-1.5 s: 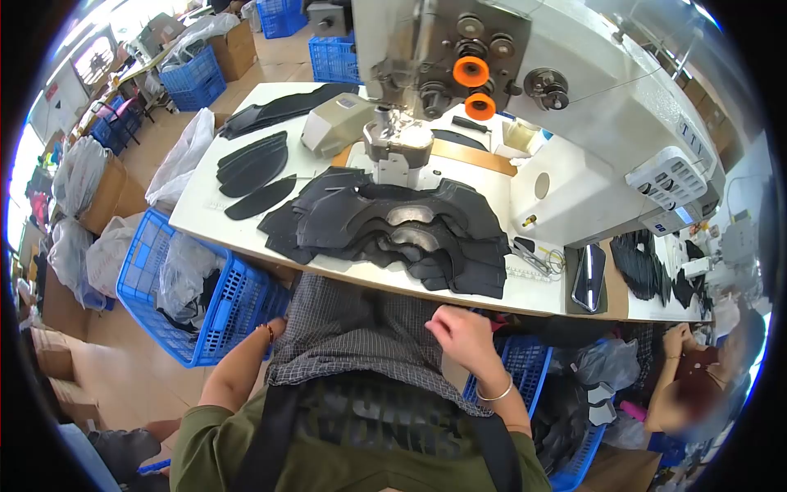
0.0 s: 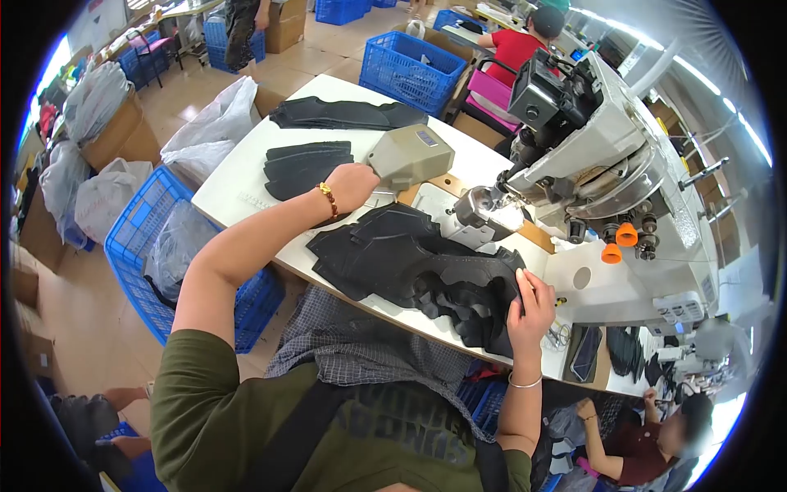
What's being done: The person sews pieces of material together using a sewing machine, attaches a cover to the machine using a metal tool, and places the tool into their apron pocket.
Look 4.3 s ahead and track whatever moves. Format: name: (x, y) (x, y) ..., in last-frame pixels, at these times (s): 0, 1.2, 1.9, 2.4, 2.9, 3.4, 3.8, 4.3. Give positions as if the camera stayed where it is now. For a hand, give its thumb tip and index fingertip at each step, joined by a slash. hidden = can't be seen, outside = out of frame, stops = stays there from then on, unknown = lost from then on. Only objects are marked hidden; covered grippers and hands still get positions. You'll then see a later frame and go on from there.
small curved black fabric piece: (332, 218) (432, 172) (445, 176) (425, 178) (423, 180) (427, 180) (434, 177) (434, 178)
long scalloped black shoe upper: (445, 256) (467, 241) (479, 249) (503, 245) (503, 243) (497, 237) (477, 252) (475, 254)
left hand: (369, 190)/(366, 189) (457, 219)/(495, 199) (489, 229)/(506, 206) (477, 232)/(492, 214) (479, 231)/(494, 215) (482, 232)/(497, 211) stops
right hand: (522, 299)/(521, 272) (492, 260)/(493, 230) (491, 265)/(497, 233) (721, 324)/(720, 321) (707, 332)/(704, 325) (492, 287)/(519, 247) (502, 258)/(501, 234) (506, 259)/(502, 234)

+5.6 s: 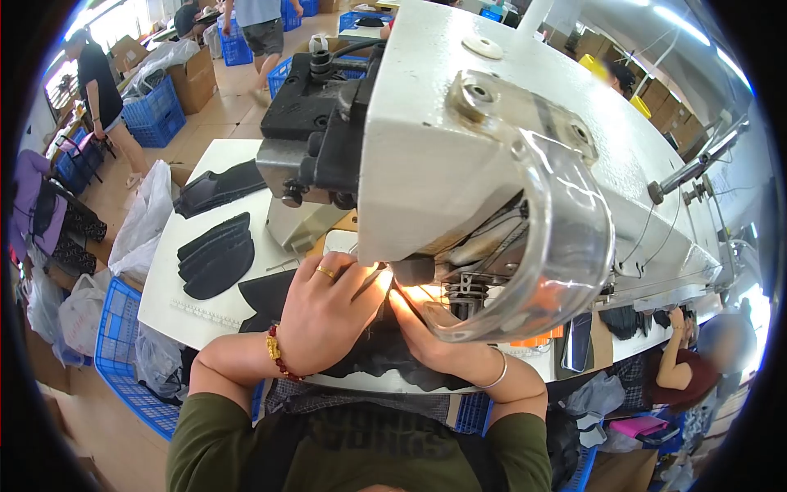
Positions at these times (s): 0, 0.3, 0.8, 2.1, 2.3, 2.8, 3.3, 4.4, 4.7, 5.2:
small curved black fabric piece: (271, 293) (269, 292) (269, 292) (303, 346) (303, 349) (310, 350) (340, 349) (380, 365) (363, 331) (350, 345)
long scalloped black shoe upper: (387, 317) (385, 316) (385, 316) (373, 308) (375, 308) (383, 305) (389, 311) (410, 318) (404, 307) (391, 307)
left hand: (370, 302)/(381, 277) (369, 304)/(377, 282) (370, 299)/(381, 272) (337, 303)/(375, 285) (337, 307)/(371, 290) (347, 303)/(376, 284) (361, 307)/(378, 279) (387, 298)/(388, 280) (357, 304)/(369, 284) (348, 328)/(377, 311)
right hand: (405, 322)/(395, 293) (411, 317)/(390, 296) (419, 311)/(399, 291) (407, 314)/(398, 291) (405, 313)/(397, 289) (417, 304)/(399, 283) (416, 304)/(396, 284) (456, 271)/(434, 278) (421, 308)/(425, 291) (391, 317)/(388, 313)

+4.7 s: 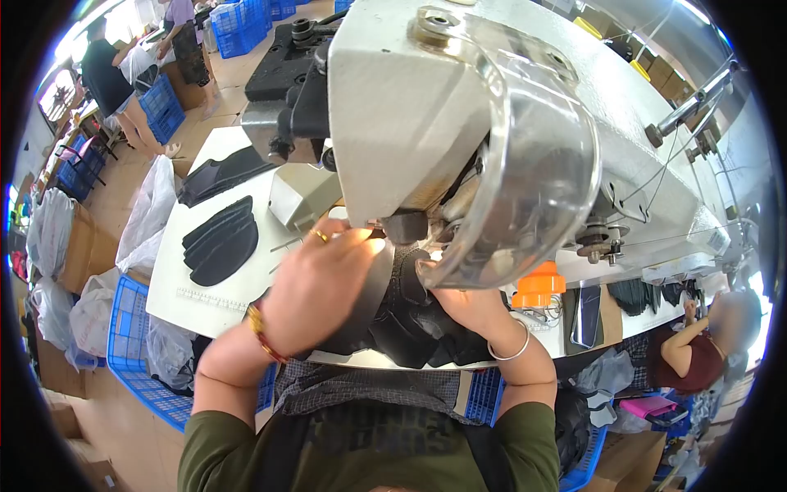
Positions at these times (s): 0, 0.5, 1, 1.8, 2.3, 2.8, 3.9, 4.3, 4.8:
small curved black fabric piece: (364, 301) (352, 317) (334, 276) (348, 319) (349, 313) (355, 302) (353, 288) (352, 281) (357, 283)
long scalloped black shoe upper: (406, 277) (393, 278) (394, 271) (397, 272) (398, 265) (392, 280) stops
left hand: (357, 274)/(369, 253) (349, 299)/(378, 280) (354, 281)/(367, 259) (340, 307)/(370, 284) (344, 299)/(374, 276) (351, 283)/(373, 262) (365, 277)/(374, 259) stops
right hand: (424, 278)/(428, 262) (394, 289)/(392, 286) (396, 284)/(382, 291) (390, 288)/(388, 282) (389, 281)/(409, 284) (405, 276)/(396, 274) (403, 278)/(405, 274) (427, 264)/(414, 257) (434, 258)/(421, 250)

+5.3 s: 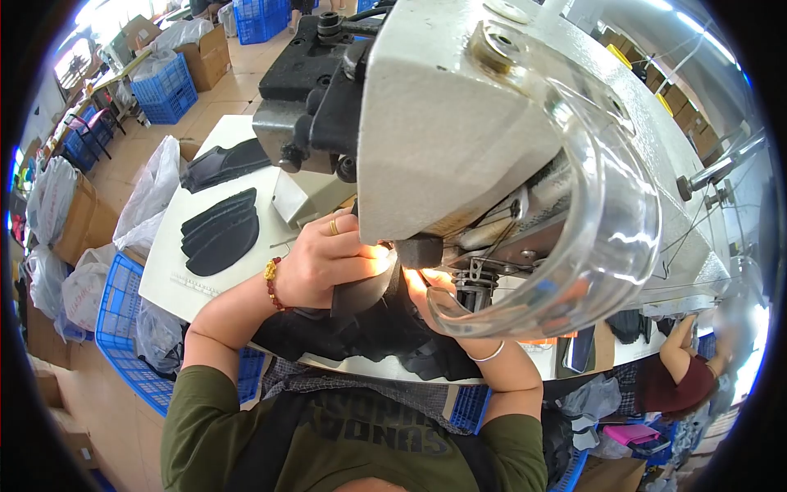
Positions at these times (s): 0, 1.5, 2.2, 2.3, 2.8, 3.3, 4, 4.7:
small curved black fabric piece: (363, 292) (369, 281) (378, 274) (379, 272) (377, 266) (380, 265) (381, 263) (391, 256)
long scalloped black shoe upper: (393, 290) (395, 291) (394, 295) (393, 295) (399, 289) (397, 291) (401, 294) (357, 199)
left hand: (359, 289)/(379, 264) (358, 264)/(376, 253) (357, 283)/(367, 277) (361, 280)/(370, 274) (370, 269)/(378, 262) (368, 270)/(379, 257) (369, 276)/(382, 261) (373, 270)/(373, 262)
right hand: (410, 292)/(409, 264) (407, 286)/(405, 258) (413, 291)/(413, 264) (416, 286)/(413, 265) (424, 289)/(422, 265) (433, 322)/(437, 296) (430, 313)/(437, 281) (403, 297)/(405, 275)

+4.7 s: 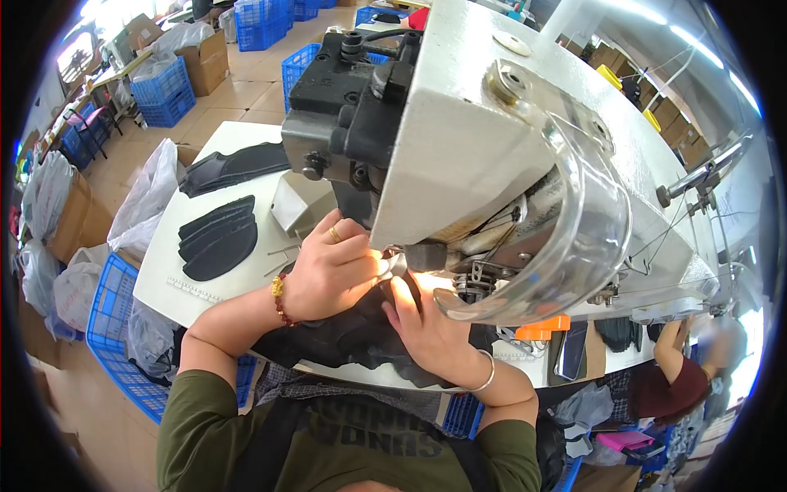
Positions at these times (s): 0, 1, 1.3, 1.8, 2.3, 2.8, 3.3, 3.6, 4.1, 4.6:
small curved black fabric piece: (391, 264) hidden hidden hidden hidden (307, 187) (323, 195) (241, 256) (239, 285) (240, 286)
long scalloped black shoe upper: (359, 209) (344, 200) (344, 202) (344, 203) (359, 193) (316, 186) (290, 185) (166, 256) (129, 279) (134, 275)
left hand: (373, 277)/(374, 270) (373, 276)/(384, 263) (369, 274)/(387, 263) (367, 281)/(387, 265) (371, 282)/(376, 272) (359, 282)/(359, 278) (279, 168)/(299, 163) (183, 243)/(204, 226) (180, 273)/(209, 249) (184, 271)/(217, 251)
right hand: (401, 304)/(404, 283) (443, 297)/(426, 289) (433, 290)/(418, 283) (438, 283)/(421, 265) (452, 290)/(437, 273) (433, 290)/(422, 272) (345, 354)/(328, 332) (292, 245)/(273, 237) (290, 253)/(268, 243) (291, 253)/(265, 244)

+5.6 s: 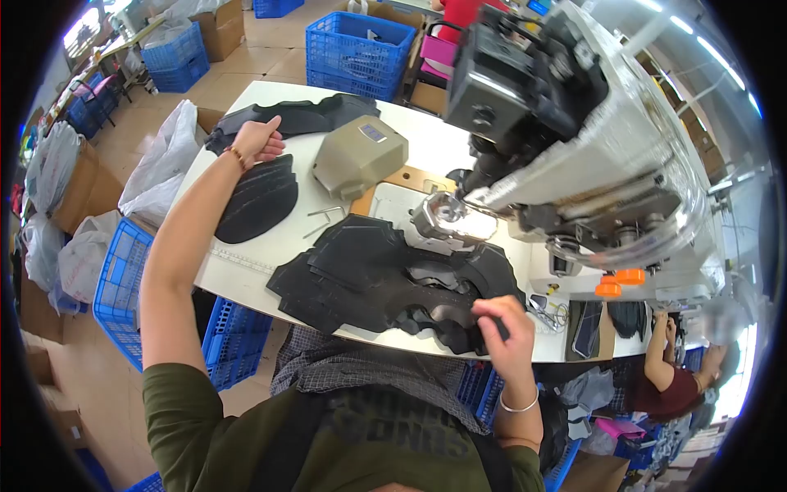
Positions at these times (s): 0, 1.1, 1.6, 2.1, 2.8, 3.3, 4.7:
long scalloped black shoe upper: (299, 114) (317, 111) stops
small curved black fabric piece: (258, 214) (282, 193) (311, 227) (316, 225) (311, 239) (317, 238) (355, 303)
long scalloped black shoe upper: (418, 261) (429, 271) (439, 272) (441, 271) (441, 275) (443, 271) (440, 259)
left hand: (279, 118)/(280, 140) (294, 207)/(291, 174) (434, 265)/(464, 236) (442, 254)/(469, 230) (437, 264)/(460, 237) (447, 257)/(466, 227) (420, 254)/(461, 237)
right hand: (477, 319)/(478, 305) (487, 298)/(481, 268) (483, 283)/(468, 246) (481, 277)/(465, 249) (492, 266)/(482, 248) (488, 256)/(467, 244) (486, 266)/(476, 244)

